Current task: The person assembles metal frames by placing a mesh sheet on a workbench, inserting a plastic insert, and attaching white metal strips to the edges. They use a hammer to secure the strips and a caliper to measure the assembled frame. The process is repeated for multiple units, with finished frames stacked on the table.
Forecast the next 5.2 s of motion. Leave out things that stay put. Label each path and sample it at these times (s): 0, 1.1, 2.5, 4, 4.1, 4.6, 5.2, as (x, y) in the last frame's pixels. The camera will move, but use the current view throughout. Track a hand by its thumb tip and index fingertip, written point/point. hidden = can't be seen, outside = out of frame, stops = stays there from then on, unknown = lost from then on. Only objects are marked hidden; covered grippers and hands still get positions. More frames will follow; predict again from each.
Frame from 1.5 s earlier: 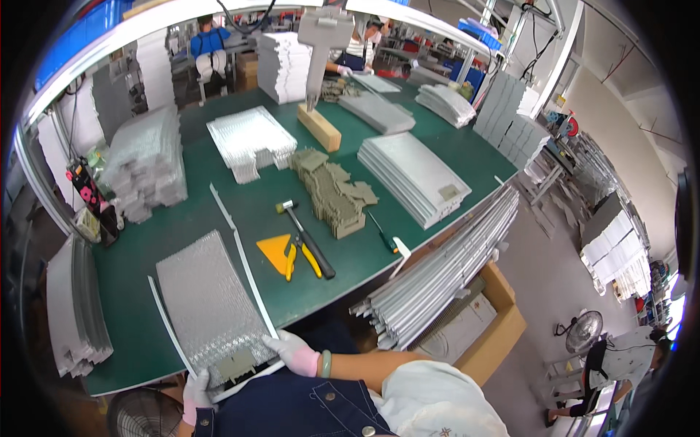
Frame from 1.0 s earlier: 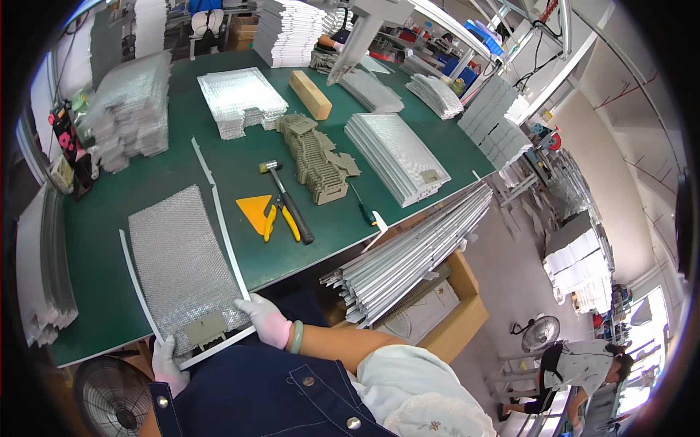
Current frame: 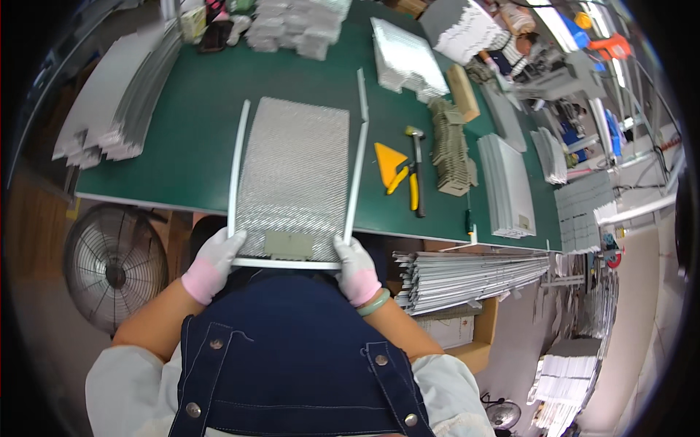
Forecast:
metal mesh filter panel with frame: (295, 184) (291, 185) (291, 189) (295, 183) (282, 181) (287, 188) (288, 198)
left hand: (240, 233)/(249, 230) (249, 228)/(258, 225) (251, 224)/(259, 221) (236, 225)/(239, 236) (228, 231)/(240, 227) (234, 226)/(248, 219) (238, 234)/(249, 228)
right hand: (335, 238)/(330, 238) (328, 236)/(319, 234) (320, 243)/(310, 245) (329, 229)/(319, 224) (323, 227)/(313, 227) (324, 228)/(314, 225) (333, 233)/(322, 229)

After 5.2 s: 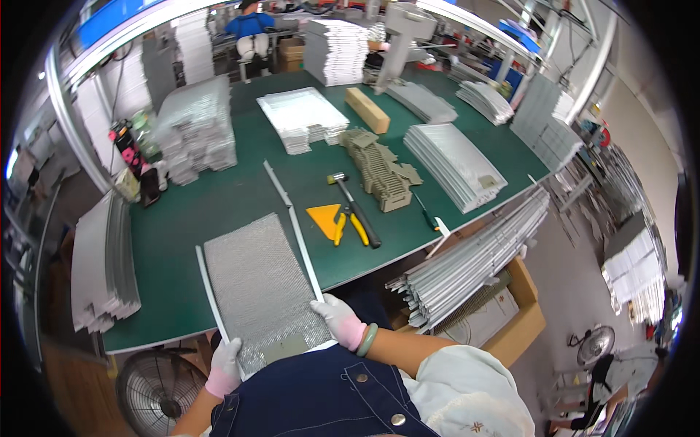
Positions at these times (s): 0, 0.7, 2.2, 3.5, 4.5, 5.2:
metal mesh filter panel with frame: (260, 293) (262, 285) (260, 295) (303, 312) (281, 327) (274, 335)
left hand: (236, 338)/(244, 330) (237, 333)/(247, 328) (230, 315)/(238, 308) (243, 340)/(244, 313) (271, 275)/(259, 266) (242, 277)/(229, 272)
right hand: (310, 301)/(303, 302) (314, 307)/(310, 311) (317, 299)/(310, 294) (359, 277)/(345, 271) (307, 266)/(320, 259) (280, 270)/(298, 267)

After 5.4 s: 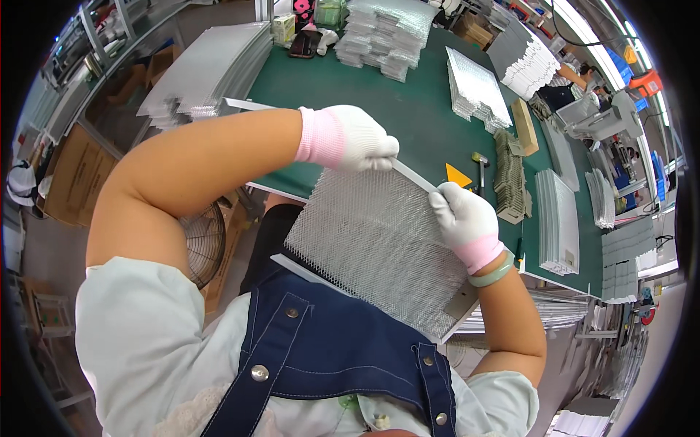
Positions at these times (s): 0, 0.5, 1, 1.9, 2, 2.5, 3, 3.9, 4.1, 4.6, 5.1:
metal mesh filter panel with frame: (377, 243) (380, 241) (381, 243) (405, 246) (413, 244) (443, 231) (437, 161) (337, 242) (347, 244) (356, 243) (361, 237)
left hand: (383, 169)/(377, 157) (386, 168)/(379, 161) (373, 156)/(367, 149) (350, 188)/(358, 160) (323, 238)/(305, 225) (362, 287)/(368, 266) (354, 117)/(350, 104) (358, 189)/(348, 170) (360, 187)/(351, 168) (358, 181)/(343, 172) (361, 178)/(345, 169)
right hand: (430, 194)/(440, 202) (405, 172)/(416, 185) (400, 168)/(411, 183) (414, 179)/(419, 188) (442, 188)/(442, 198) (493, 191)/(487, 203) (469, 240)/(450, 230) (372, 178)/(393, 183) (369, 179)/(391, 181) (377, 182)/(390, 184) (396, 192)/(417, 193)

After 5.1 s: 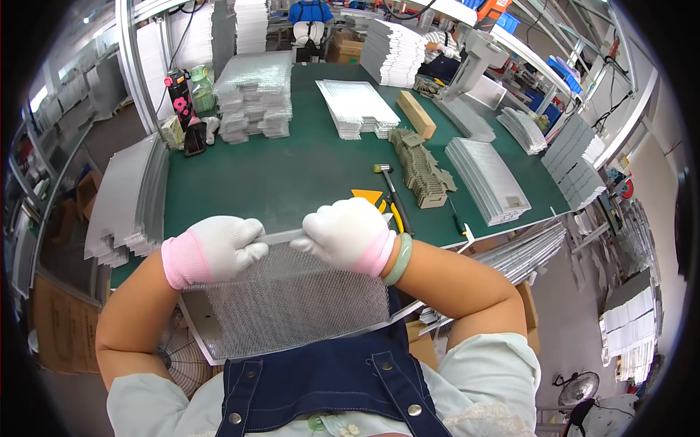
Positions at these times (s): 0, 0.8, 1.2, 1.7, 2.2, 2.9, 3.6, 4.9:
metal mesh filter panel with frame: (290, 295) (288, 301) (280, 300) (283, 303) (285, 301) (267, 268) (298, 172) (342, 167)
left hand: (265, 249)/(252, 246) (294, 253)/(283, 247) (304, 243)/(290, 239) (315, 251)/(300, 246) (328, 242)/(314, 242) (277, 209)/(270, 209) (262, 184)/(272, 155) (274, 246)/(276, 226)
right hand: (301, 246)/(321, 236) (325, 242)/(343, 234) (333, 232)/(344, 225) (345, 238)/(345, 234) (351, 230)/(354, 227) (401, 251)/(405, 226) (352, 176)/(347, 143) (340, 242)/(334, 233)

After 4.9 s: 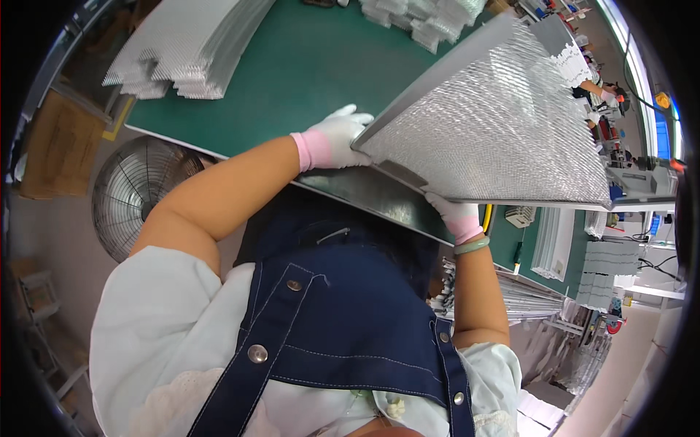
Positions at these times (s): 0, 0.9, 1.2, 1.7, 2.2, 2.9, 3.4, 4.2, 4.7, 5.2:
metal mesh filter panel with frame: (487, 137) (503, 118) (506, 120) (470, 200) (456, 192) (465, 198) (467, 201) (474, 210) (463, 215) (528, 113)
left hand: (365, 161)/(378, 139) (502, 47)/(499, 34) (508, 49)/(503, 37) (489, 142)/(489, 126) (480, 124)/(477, 110) (496, 143)/(503, 103) (499, 151)/(510, 117) (479, 165)/(488, 125) (468, 172)/(466, 133) (560, 206)/(585, 191)
right hand: (428, 198)/(428, 185) (586, 137)/(608, 126) (572, 146)/(592, 107) (538, 194)/(544, 157) (525, 187)/(523, 155) (518, 199)/(525, 173) (518, 203)/(525, 178) (525, 223)/(537, 190) (496, 198)/(514, 190) (531, 226)/(539, 213)

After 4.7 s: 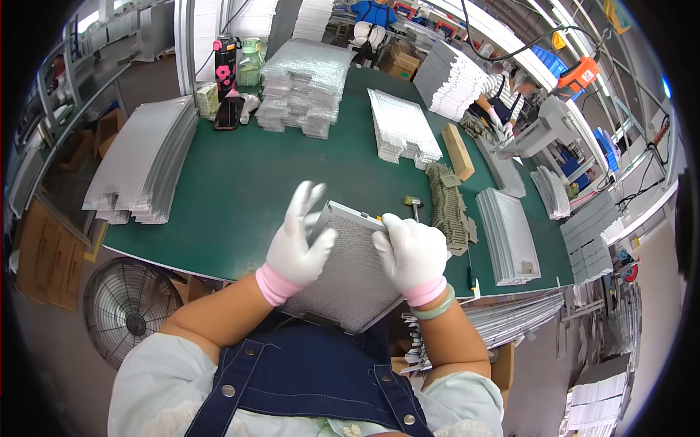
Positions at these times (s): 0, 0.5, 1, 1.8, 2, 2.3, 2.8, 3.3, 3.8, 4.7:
metal mesh filter panel with frame: (348, 268) (350, 160) (337, 177) (332, 174) (327, 173) (335, 166) (345, 165) stops
black-handled mallet hammer: (416, 210) (416, 221) (416, 229) (455, 207) (431, 214) (431, 228) stops
orange and grey electric screwdriver with screw feeder: (552, 120) (552, 120) (552, 120) (552, 120) (552, 120) (552, 120) (504, 88) (509, 146) (473, 126) (487, 138)
left hand: (331, 231)/(322, 201) (418, 216)/(433, 189) (389, 245)/(382, 218) (387, 246)/(374, 225) (383, 249)/(373, 225) (386, 245)/(375, 224) (404, 238)/(397, 220) (419, 236)/(415, 215) (416, 233)/(415, 210) (409, 234)/(399, 220)
right hand: (376, 240)/(388, 226) (423, 248)/(426, 234) (414, 227)/(422, 234) (463, 238)/(457, 209) (439, 237)/(436, 213) (520, 178)/(514, 178) (556, 73)/(552, 60) (569, 130)/(555, 100) (501, 100)/(479, 80) (524, 129)/(515, 114)

